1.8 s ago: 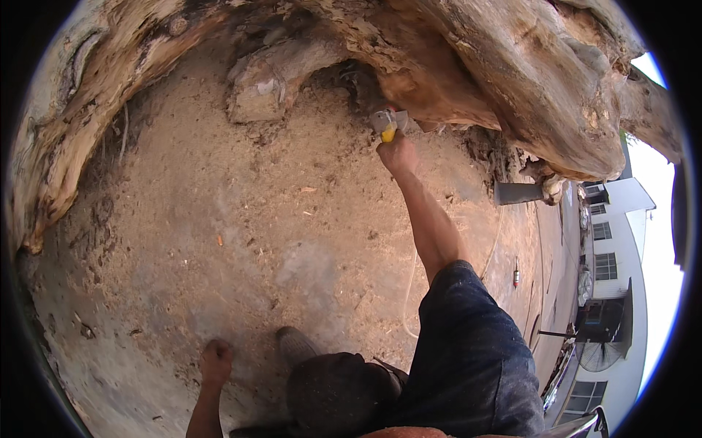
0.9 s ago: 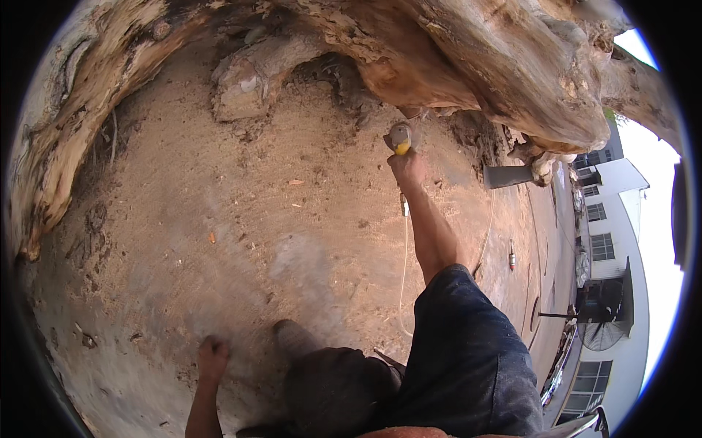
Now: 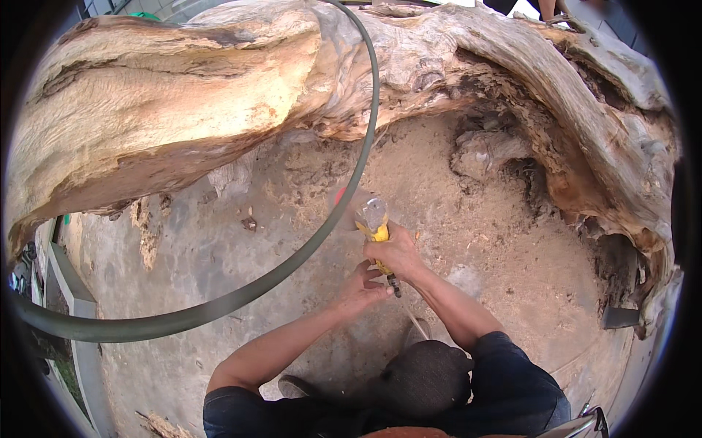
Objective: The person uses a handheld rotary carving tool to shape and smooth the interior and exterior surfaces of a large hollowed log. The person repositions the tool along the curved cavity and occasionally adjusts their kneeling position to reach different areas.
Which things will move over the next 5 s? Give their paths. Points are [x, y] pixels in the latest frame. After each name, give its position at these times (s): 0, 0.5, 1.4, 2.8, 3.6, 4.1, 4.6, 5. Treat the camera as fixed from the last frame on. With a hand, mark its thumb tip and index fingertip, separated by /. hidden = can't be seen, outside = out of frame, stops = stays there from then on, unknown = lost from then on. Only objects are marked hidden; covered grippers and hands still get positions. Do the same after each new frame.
yellow angle grinder with red wire cup brush: [375, 221] [348, 160] [342, 165] [309, 181] [333, 160] [343, 152] [337, 167] [342, 165]
left hand: [391, 287]/[376, 262] [366, 245]/[357, 221] [345, 228]/[338, 209] [332, 237]/[328, 220] [340, 212]/[341, 202] [339, 200]/[345, 184] [329, 222]/[332, 192] [332, 224]/[335, 193]
right hand: [370, 249]/[372, 235] [341, 198]/[343, 189] [333, 208]/[336, 201] [314, 222]/[322, 202] [327, 196]/[337, 183] [334, 189]/[342, 176] [326, 207]/[334, 190] [335, 207]/[341, 189]

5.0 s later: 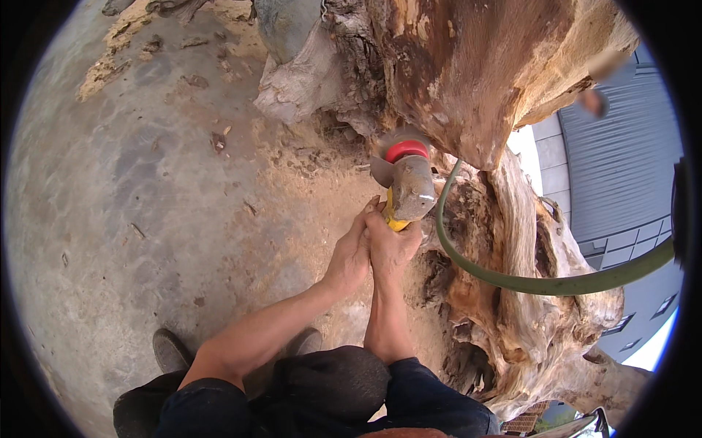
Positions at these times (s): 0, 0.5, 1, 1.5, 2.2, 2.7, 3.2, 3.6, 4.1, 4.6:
yellow angle grinder with red wire cup brush: [409, 189] [407, 179] [391, 157] [391, 160] [403, 206] [417, 209] [410, 190] [391, 180] [398, 156] [374, 143]
left hand: [372, 225]/[373, 199] [370, 213]/[377, 197] [360, 192]/[365, 182] [363, 197]/[367, 185] [380, 256]/[380, 226] [392, 257]/[389, 224] [393, 251]/[395, 219] [389, 250]/[391, 216] [398, 253]/[403, 210] [381, 239]/[387, 205]
right hand: [374, 211]/[386, 202] [375, 201]/[383, 191] [365, 181]/[374, 172] [367, 184]/[377, 177] [372, 235]/[399, 222] [392, 238]/[415, 223] [386, 230]/[415, 212] [369, 225]/[404, 199] [363, 217]/[416, 169] [349, 205]/[389, 171]

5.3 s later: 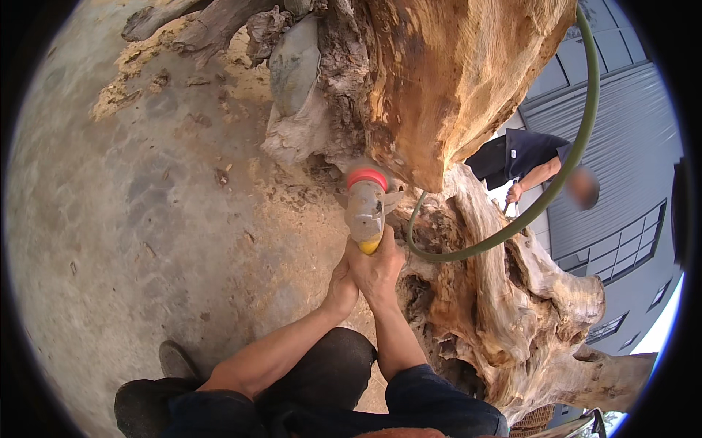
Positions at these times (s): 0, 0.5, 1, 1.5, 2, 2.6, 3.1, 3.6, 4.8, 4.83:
yellow angle grinder with red wire cup brush: [366, 211] [372, 207] [340, 225] [318, 280] [306, 288] [317, 306] [324, 325] [321, 318] [305, 318] [304, 318]
left hand: [361, 261]/[365, 244] [366, 248]/[367, 232] [340, 262]/[342, 264] [304, 237]/[300, 231] [357, 164]/[341, 144] [343, 158]/[338, 153] [379, 185]/[367, 136] [388, 176]/[379, 115] outside outside
right hand: [351, 240]/[369, 222] [358, 229]/[375, 220] [339, 249]/[348, 243] [313, 295]/[319, 291] [304, 303]/[306, 299] [314, 328]/[321, 320] [316, 348]/[327, 341] [311, 339]/[322, 332] [306, 333]/[315, 327] [306, 332]/[315, 326]

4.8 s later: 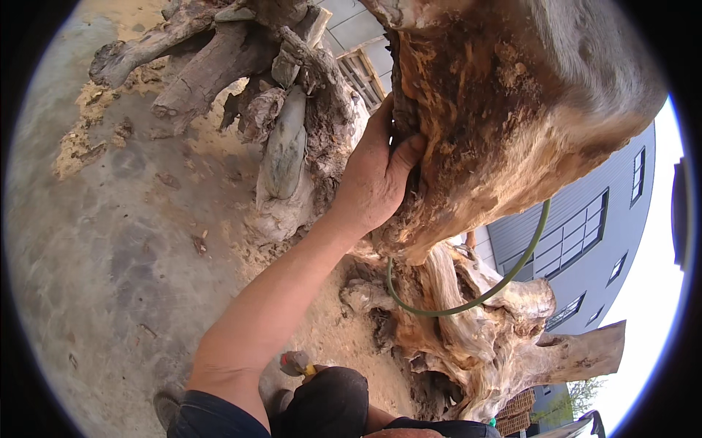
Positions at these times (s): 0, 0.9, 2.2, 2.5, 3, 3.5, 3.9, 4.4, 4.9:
yellow angle grinder with red wire cup brush: [301, 366] [293, 364] [284, 363] [285, 361] [272, 358] [274, 341] [287, 334] [284, 327] [251, 321]
left hand: [426, 141]/[393, 96] [407, 117]/[380, 59] [424, 103]/[393, 51] [407, 111]/[377, 67] [388, 97]/[362, 70] [371, 87]/[356, 62] [308, 109]/[308, 102] [287, 188]/[292, 187] [261, 339]/[232, 336]
right hand: [307, 378]/[311, 371] [305, 365]/[309, 358] [287, 359]/[291, 353] [284, 362]/[286, 356] [275, 365]/[276, 359] [283, 355]/[282, 352] [293, 353]/[297, 343] [296, 347]/[298, 331] [248, 341]/[247, 333]

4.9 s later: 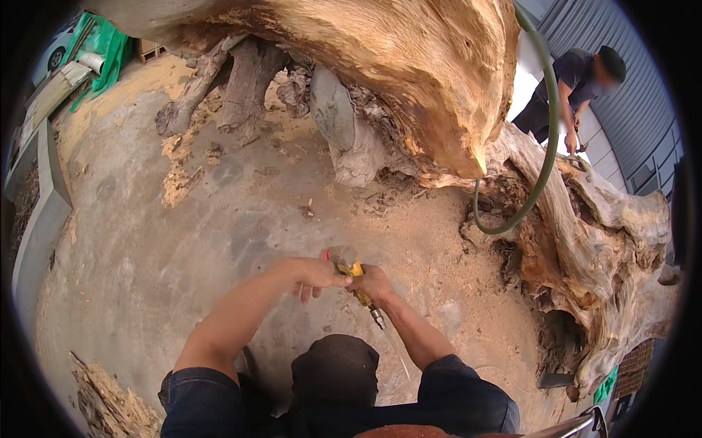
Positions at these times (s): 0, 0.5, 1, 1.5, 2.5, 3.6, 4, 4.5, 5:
yellow angle grinder with red wire cup brush: [348, 265] [352, 289] [329, 259] [310, 207] [326, 176] [276, 135] [295, 138] [324, 145] [362, 158]
left hand: [350, 278]/[331, 281] [370, 287]/[361, 299] [343, 268]/[343, 278] [315, 225]/[323, 240] [317, 215]/[354, 204] [276, 180]/[338, 146] [309, 196]/[363, 159] [348, 202]/[377, 168] [379, 233]/[401, 199]
right hand: [348, 284]/[349, 278] [353, 302]/[353, 296] [324, 291]/[343, 279] [301, 247]/[321, 235] [323, 231]/[348, 206] [310, 197]/[328, 167] [323, 207]/[333, 164] [336, 218]/[363, 171] [353, 231]/[388, 193]

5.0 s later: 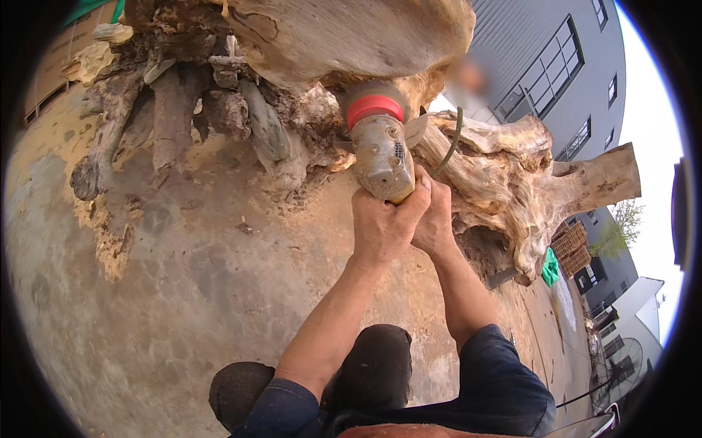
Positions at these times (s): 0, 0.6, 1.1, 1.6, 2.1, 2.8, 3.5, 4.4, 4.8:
yellow angle grinder with red wire cup brush: [382, 154] [373, 162] [378, 167] [362, 161] [345, 146] [329, 137] [332, 139] [343, 150] [350, 155]
left hand: [426, 184]/[418, 169] [416, 187]/[411, 184] [417, 186]/[411, 181] [397, 182]/[391, 172] [381, 172]/[377, 158] [366, 160]/[369, 151] [367, 163]/[371, 153] [376, 174]/[376, 161] [384, 182]/[380, 164]
right hand: [380, 198]/[391, 171] [376, 201]/[383, 178] [382, 201]/[386, 181] [368, 195]/[375, 173] [361, 185]/[368, 165] [351, 172]/[361, 147] [353, 177]/[362, 155] [361, 185]/[368, 167] [364, 189]/[372, 171]

